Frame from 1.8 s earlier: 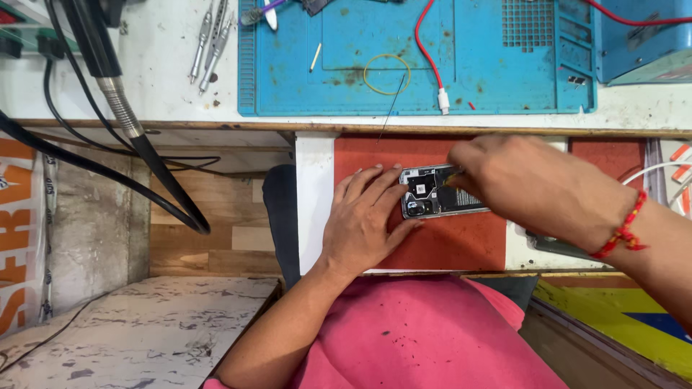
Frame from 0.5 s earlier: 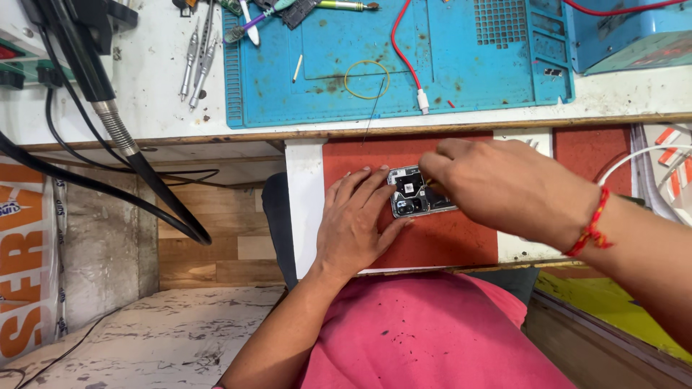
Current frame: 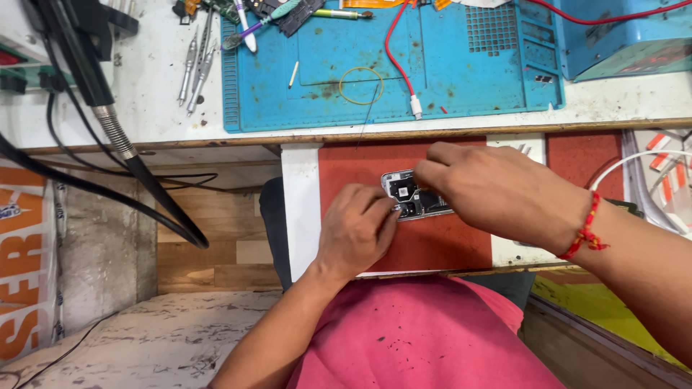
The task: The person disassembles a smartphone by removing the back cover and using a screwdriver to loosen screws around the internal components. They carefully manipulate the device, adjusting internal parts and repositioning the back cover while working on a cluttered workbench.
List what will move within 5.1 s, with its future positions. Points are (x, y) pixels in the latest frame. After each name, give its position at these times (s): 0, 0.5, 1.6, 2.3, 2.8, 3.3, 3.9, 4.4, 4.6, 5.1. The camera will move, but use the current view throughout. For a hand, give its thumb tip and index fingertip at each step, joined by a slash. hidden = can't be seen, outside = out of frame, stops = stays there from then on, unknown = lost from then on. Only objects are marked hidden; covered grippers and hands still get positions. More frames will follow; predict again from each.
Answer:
yellow and black screwdriver: (442, 183) (457, 180) (655, 213) (634, 189) (614, 185) (625, 181) (583, 168) (549, 158) (563, 151) (625, 184)
black HD+ screen protector pack: (614, 210) (614, 210) (614, 210) (592, 218) (589, 218) (519, 187) (553, 175) (513, 186) (519, 184) (571, 191)
dark grey phone back cover: (568, 243) (568, 243) (568, 243) (568, 243) (568, 243) (574, 231) (591, 247) (313, 123) (313, 101) (313, 84)
left hand: (400, 209)/(395, 198) (405, 204)/(408, 193) (407, 195)/(406, 194) (418, 208)/(415, 185) (462, 259)/(452, 226) (467, 204)/(462, 192) (524, 213)/(507, 149) (272, 134)/(259, 123) (288, 102)/(268, 82) (292, 88)/(269, 67)
right hand: (443, 192)/(433, 183) (456, 188)/(454, 176) (660, 223)/(666, 222) (588, 239)/(626, 215) (571, 254)/(612, 205) (572, 252)/(618, 199) (641, 264)/(643, 258) (524, 226)/(550, 177) (535, 215)/(558, 176) (618, 223)/(612, 208)

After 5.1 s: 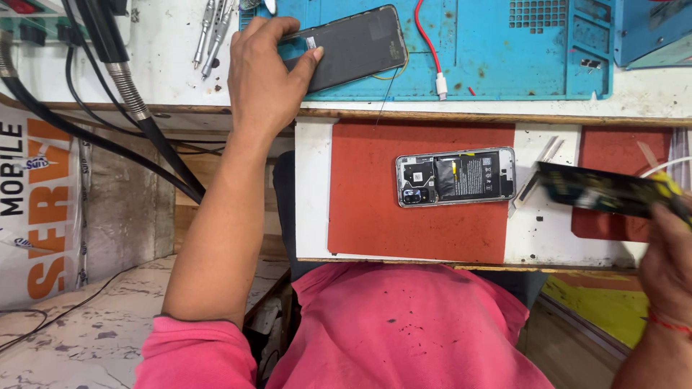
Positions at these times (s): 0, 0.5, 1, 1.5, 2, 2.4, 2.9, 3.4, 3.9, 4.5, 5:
yellow and black screwdriver: (668, 188) (680, 202) (618, 202) (541, 203) (492, 200) (489, 206) (471, 196) (480, 195) (472, 191) (461, 189) (466, 181)
black HD+ screen protector pack: (605, 190) (624, 226) (659, 191) (589, 185) stops
left hand: (317, 52)/(295, 27) (419, 205)/(409, 176) (425, 205)/(423, 149) (421, 206)/(421, 159) (423, 206)/(421, 162) (422, 205)/(421, 161) (423, 206)/(423, 160) (422, 203)/(421, 158) (421, 203)/(414, 171) (422, 201)/(415, 169) (418, 203)/(407, 173)
right hand: (653, 230)/(649, 213) outside/(681, 239) outside (571, 204)/(606, 193) (498, 200)/(547, 198) (483, 209)/(528, 217) (453, 202)/(482, 199) (472, 205)/(515, 201) (472, 206)/(482, 186) (467, 206)/(471, 184) (472, 192)/(477, 172)

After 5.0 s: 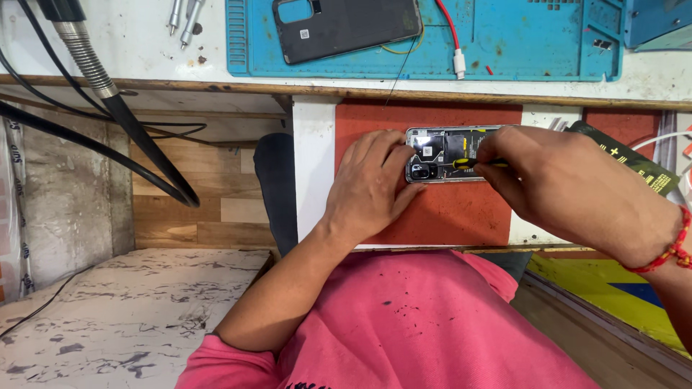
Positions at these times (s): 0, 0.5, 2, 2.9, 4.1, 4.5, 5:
yellow and black screwdriver: (479, 163) (465, 160) (440, 148) (447, 145) (448, 136) (441, 133) (443, 131)
left hand: (419, 188)/(409, 155) (412, 185)/(408, 171) (414, 183)/(411, 171) (414, 184)/(409, 175) (417, 184)/(412, 173) (416, 186)/(410, 174) (418, 184)/(412, 169)
right hand: (486, 175)/(491, 154) (468, 169)/(482, 154) (463, 157)/(448, 147) (450, 157)/(453, 128) (451, 140)/(465, 130) (443, 134)/(468, 116) (452, 139)/(428, 134)

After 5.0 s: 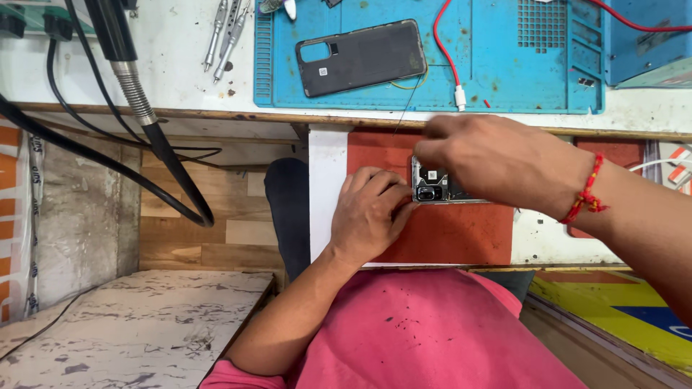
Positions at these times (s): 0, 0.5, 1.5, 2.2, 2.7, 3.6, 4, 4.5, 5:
yellow and black screwdriver: (438, 159) (440, 158) (451, 149) (448, 146) (446, 148) (441, 143) (435, 142) stops
right hand: (447, 166)/(424, 161) (442, 166)/(447, 155) (453, 156)/(451, 146) (452, 157)/(451, 144) (451, 160)/(449, 145) (445, 144)/(443, 128) (437, 144)/(430, 133) (439, 148)/(435, 131) (441, 150)/(435, 135)

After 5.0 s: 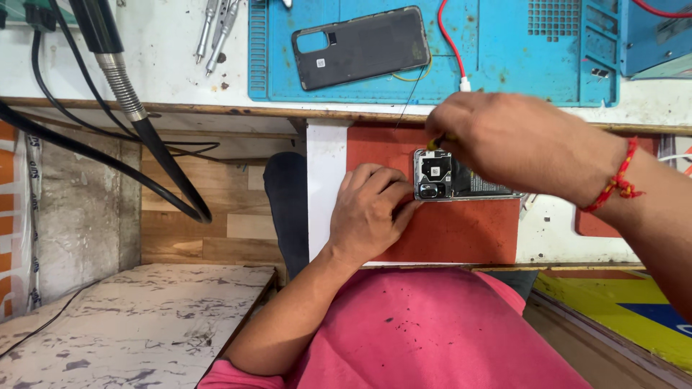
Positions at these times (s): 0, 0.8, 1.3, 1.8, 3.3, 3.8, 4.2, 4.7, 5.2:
yellow and black screwdriver: (439, 142) (472, 136) (453, 136) (445, 144) (443, 147) (462, 147) (446, 189) (439, 191) (434, 193)
right hand: (446, 146)/(440, 130) (465, 147)/(476, 134) (454, 146)/(471, 135) (464, 147)/(450, 142) (459, 144)/(455, 132) (476, 146)/(478, 137) (462, 193)/(463, 183) (457, 197)/(458, 186) (452, 208)/(441, 193)

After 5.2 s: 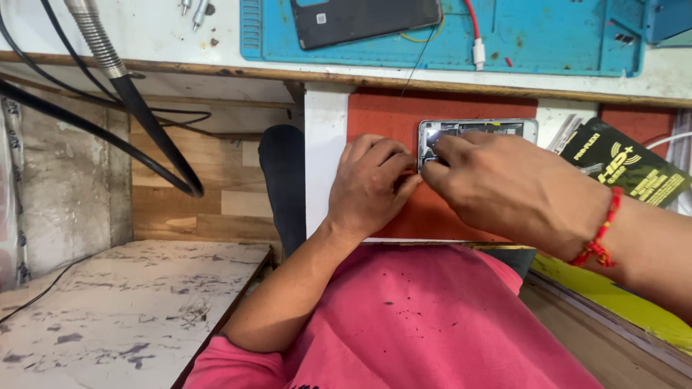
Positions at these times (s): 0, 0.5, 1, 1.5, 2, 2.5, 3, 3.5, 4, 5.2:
opened smartphone: (478, 147) (478, 147) (478, 147) (478, 147) (478, 147) (482, 152) (477, 169) (473, 184) (471, 178) (522, 167)
yellow and black screwdriver: (450, 155) (443, 158) (436, 160) (481, 160) (518, 160) (644, 202) outside stops
left hand: (422, 178)/(412, 165) (419, 181)/(409, 168) (420, 180)/(411, 168) (420, 179)/(411, 167) (418, 182)/(409, 168) (425, 189)/(437, 117) (418, 187)/(425, 119) (385, 140)/(434, 126) (406, 134)/(446, 115) unknown
right hand: (460, 185)/(448, 170) (461, 173)/(441, 162) (457, 166)/(455, 138) (452, 173)/(441, 154) (500, 174)/(512, 149) (582, 214)/(609, 205) (492, 176)/(491, 159) (500, 227)/(486, 217) (487, 227)/(476, 211) (537, 200)/(550, 175)

